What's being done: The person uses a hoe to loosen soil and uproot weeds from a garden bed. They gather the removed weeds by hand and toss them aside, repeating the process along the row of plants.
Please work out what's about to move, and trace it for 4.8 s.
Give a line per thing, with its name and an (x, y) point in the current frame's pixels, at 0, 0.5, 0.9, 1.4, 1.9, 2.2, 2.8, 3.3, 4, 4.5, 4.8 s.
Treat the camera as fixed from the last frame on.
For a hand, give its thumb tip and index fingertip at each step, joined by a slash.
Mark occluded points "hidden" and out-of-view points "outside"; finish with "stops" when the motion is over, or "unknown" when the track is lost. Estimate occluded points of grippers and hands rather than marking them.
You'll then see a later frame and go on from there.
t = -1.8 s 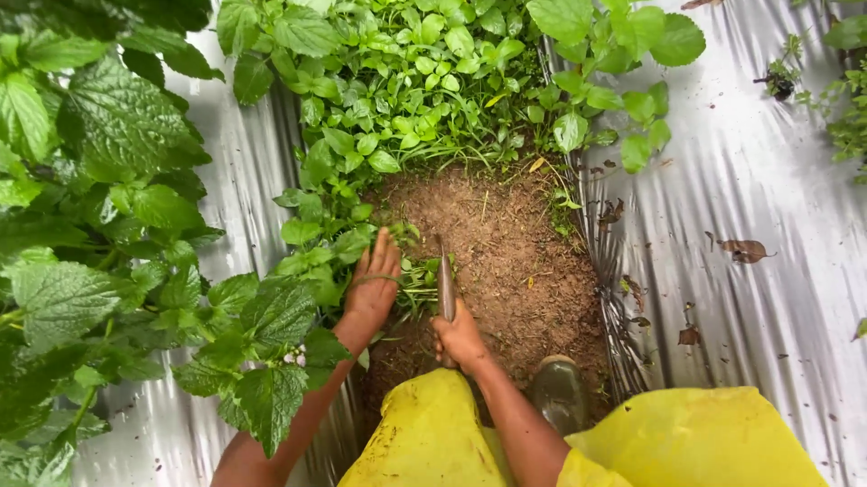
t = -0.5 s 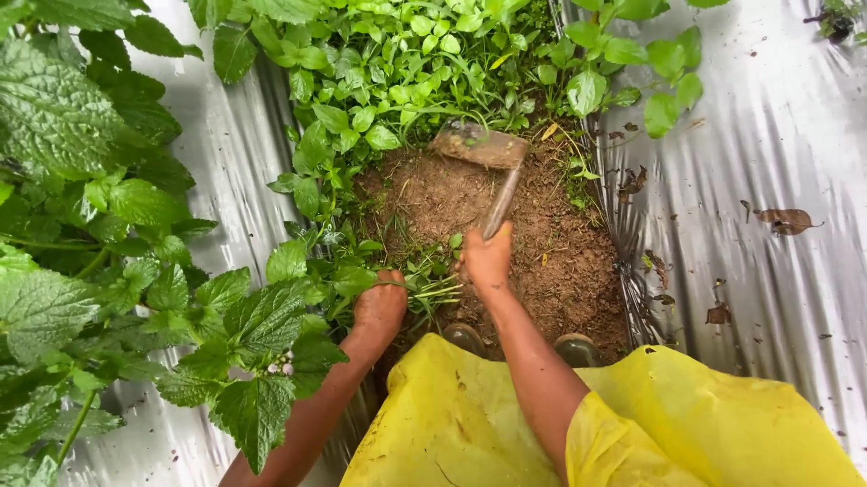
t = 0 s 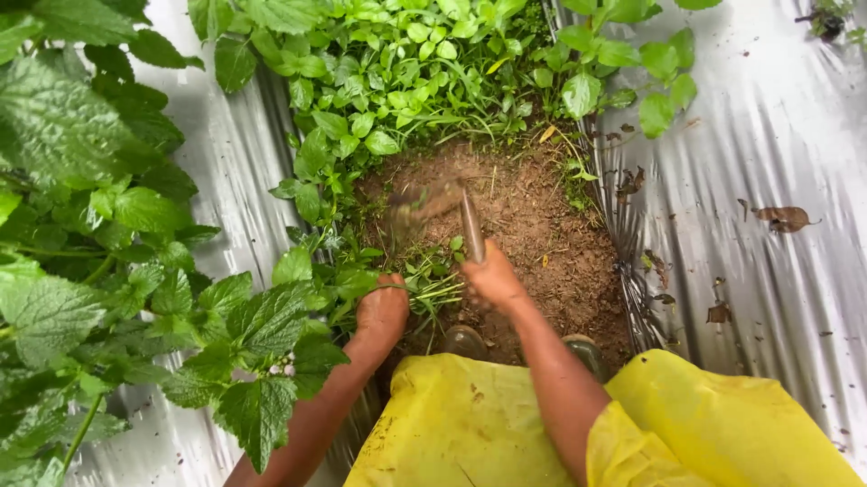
short wooden-handled hoe: (469, 214) (460, 218) (455, 219) (457, 226) (440, 253) (457, 238) (457, 257) (492, 248) (466, 234) (560, 211) (476, 237)
bunch of small weeds: (417, 281) (414, 287) (415, 290) (413, 296) (413, 311) (407, 309) (413, 298) (426, 283) (410, 260) (449, 306) (433, 297)
left hand: (393, 292)/(389, 286) (392, 291)/(387, 294) (394, 294)/(389, 296) (397, 305)/(393, 305) (398, 323)/(393, 318) (397, 332)/(393, 325) (404, 316)/(402, 310) (421, 288)/(422, 284) (390, 271)/(388, 229) (436, 327)/(442, 313) (421, 316)/(426, 284)
right hand: (466, 259)/(473, 253) (454, 262)/(460, 252) (449, 271)/(453, 254) (445, 279)/(449, 267) (457, 303)/(455, 290) (452, 302)/(454, 288) (470, 307)/(468, 290) (499, 302)/(498, 282) (478, 291)/(477, 275) (526, 256)/(536, 246) (484, 288)/(488, 273)

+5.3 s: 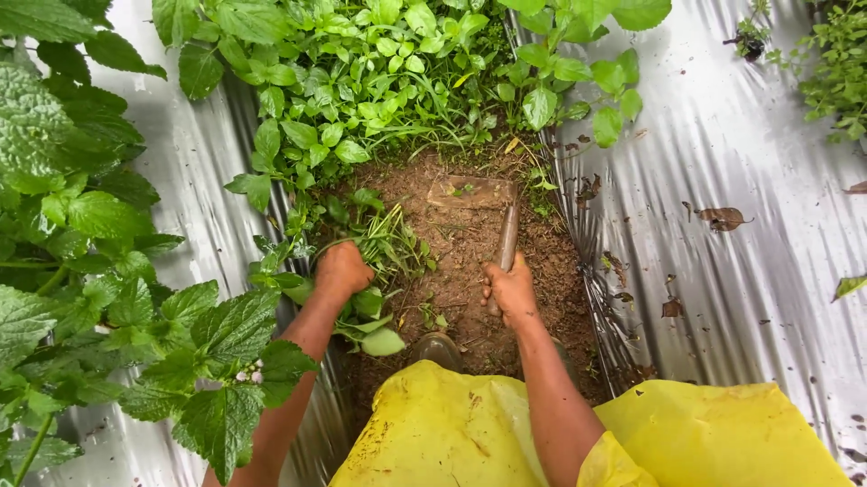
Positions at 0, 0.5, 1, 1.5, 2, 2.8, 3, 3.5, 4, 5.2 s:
short wooden-handled hoe: (511, 223) (509, 225) (508, 226) (509, 225) (509, 225) (506, 226) (507, 226) (511, 227) (510, 228) (514, 260)
bunch of small weeds: (373, 257) (436, 298) (392, 262) (439, 295) (431, 293) (365, 232) (383, 244) (440, 281) (387, 241) (410, 189)
left hand: (360, 276)/(352, 260) (420, 332)/(429, 302) (385, 290)/(379, 270) (422, 331)/(433, 309) (410, 312)/(422, 290) (349, 248)/(347, 240) (370, 266)/(371, 259) (420, 301)/(435, 264) (380, 254)/(372, 230) (423, 205)/(408, 175)
right hand: (487, 270)/(495, 259) (490, 269)/(495, 261) (484, 268)/(491, 264) (488, 272)/(493, 262) (485, 268)/(493, 264) (482, 269)/(490, 264) (486, 267)/(493, 261) (493, 268)/(500, 264) (492, 268)/(500, 263) (526, 224)/(538, 215)

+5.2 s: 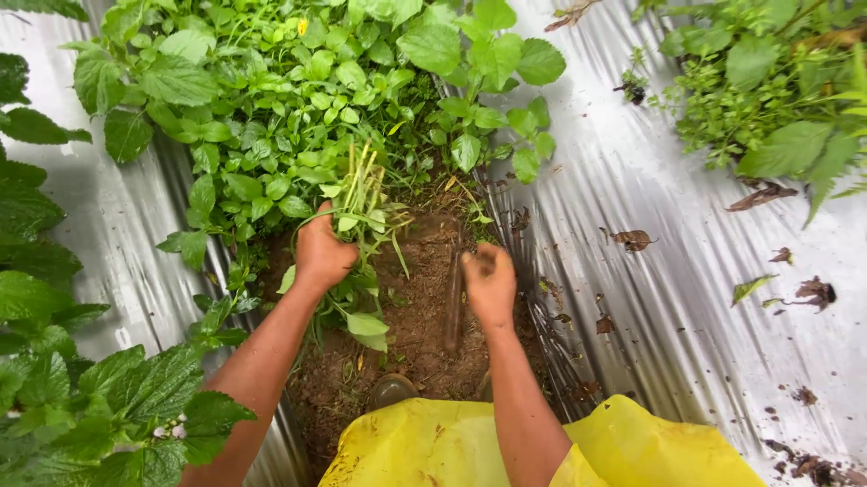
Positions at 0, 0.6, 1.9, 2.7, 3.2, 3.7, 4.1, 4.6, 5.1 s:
short wooden-handled hoe: (454, 277) (454, 277) (454, 277) (454, 277) (454, 277) (454, 277) (470, 277) (445, 287) (31, 402)
bunch of small weeds: (352, 233) (394, 199) outside hidden hidden hidden hidden hidden hidden
bunch of tall leafy weeds: (61, 365) (61, 365) (61, 365) (61, 365) (61, 365) (61, 365) (61, 365) outside outside
left hand: (366, 247)/(350, 219) (414, 233)/(391, 183) outside outside outside outside/(318, 486) outside/(184, 446) outside outside
right hand: (466, 256)/(478, 247) (617, 203)/(592, 209) outside outside unknown

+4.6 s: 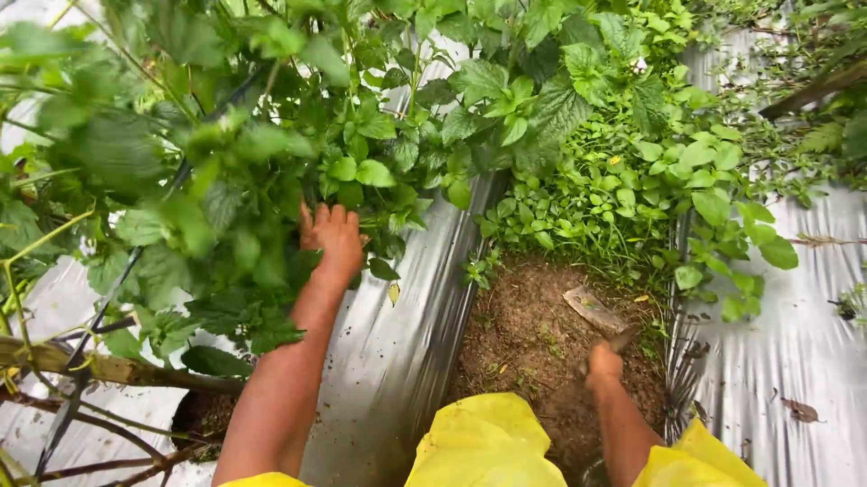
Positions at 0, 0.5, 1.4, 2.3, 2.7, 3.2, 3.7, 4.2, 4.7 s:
short wooden-handled hoe: (616, 341) (501, 223) (503, 249) (557, 225) (553, 231) (496, 232) (472, 221) (443, 234) (475, 241)
bunch of tall leafy weeds: (251, 230) (252, 272) (305, 330) (283, 266) (293, 285) (264, 374) (245, 310) (256, 322) (262, 346)
left hand: (365, 240)/(350, 223) (369, 259)/(370, 261) (441, 367)/(438, 376) (422, 225)/(421, 227) (444, 267)/(446, 270) (398, 347)/(400, 337) (323, 279)/(312, 260) (368, 279)/(367, 282) (366, 323)/(368, 322)
right hand: (578, 354)/(589, 358) (486, 258)/(493, 255) (486, 277)/(493, 272) (529, 255)/(528, 253) (525, 255)/(532, 255) (473, 263)/(482, 261) (450, 259)/(456, 255) (431, 266)/(435, 263) (454, 280)/(459, 274)

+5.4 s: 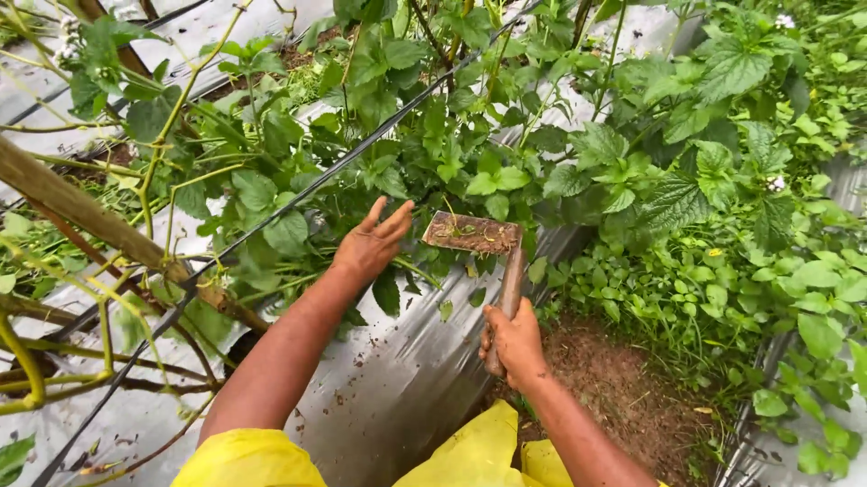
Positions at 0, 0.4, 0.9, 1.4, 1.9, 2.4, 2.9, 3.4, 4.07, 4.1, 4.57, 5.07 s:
short wooden-handled hoe: (513, 268) (519, 264) (520, 260) (507, 256) (521, 256) (542, 258) (527, 257) (525, 240) (510, 255) (520, 252) (555, 260) (556, 268)
bunch of tall leafy weeds: (278, 250) (279, 244) (296, 270) (311, 268) (330, 283) (296, 281) (271, 272) (312, 292) (325, 308) (325, 307) (365, 305) (358, 307)
left hand: (387, 250)/(390, 241) (368, 254)/(359, 236) (391, 273)/(389, 270) (417, 284)/(418, 286) (423, 314)/(425, 316) (394, 288)/(394, 237) (360, 231)/(353, 218) (408, 280)/(409, 279) (421, 318)/(424, 320) (422, 324)/(425, 327) (468, 351)/(473, 353) (435, 339)/(450, 326)
right hand: (489, 308)/(493, 305) (496, 303)/(500, 300) (496, 297)/(503, 296) (489, 293)/(498, 292) (499, 294)/(508, 291) (516, 298)/(521, 297) (504, 296)/(510, 294) (494, 276)/(503, 275) (493, 298)/(500, 293) (497, 292)/(506, 288) (525, 295)/(531, 291) (528, 303)/(535, 301)

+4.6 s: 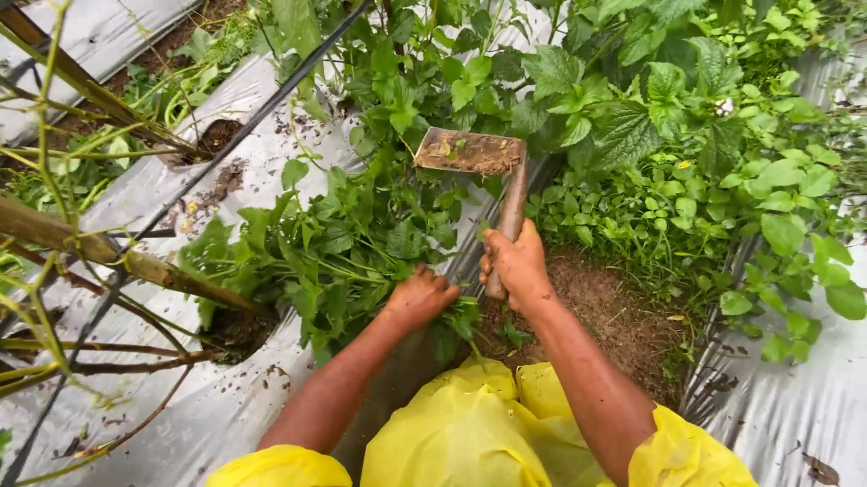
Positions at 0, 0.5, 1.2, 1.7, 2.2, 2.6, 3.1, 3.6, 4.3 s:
short wooden-handled hoe: (515, 192) (517, 200) (517, 209) (523, 204) (557, 203) (601, 169) (537, 171) (516, 153) (518, 194)
bunch of tall leafy weeds: (332, 264) (325, 267) (296, 466) hidden hidden hidden hidden hidden hidden
tall flowering weed stalks: (653, 95) (653, 95) (653, 95) (653, 95) (653, 95) (653, 95) (623, 42) (373, 105) (342, 272)
left hand: (442, 295)/(447, 297) (409, 289)/(423, 274) (382, 478)/(372, 466) unknown
right hand: (488, 232)/(495, 227) (492, 239)/(500, 237) (493, 248)/(505, 240) (501, 243)/(507, 240) (526, 228)/(531, 225) (581, 188)/(583, 174) (526, 163)/(539, 154) (485, 198)/(496, 195) (506, 226)/(517, 222)

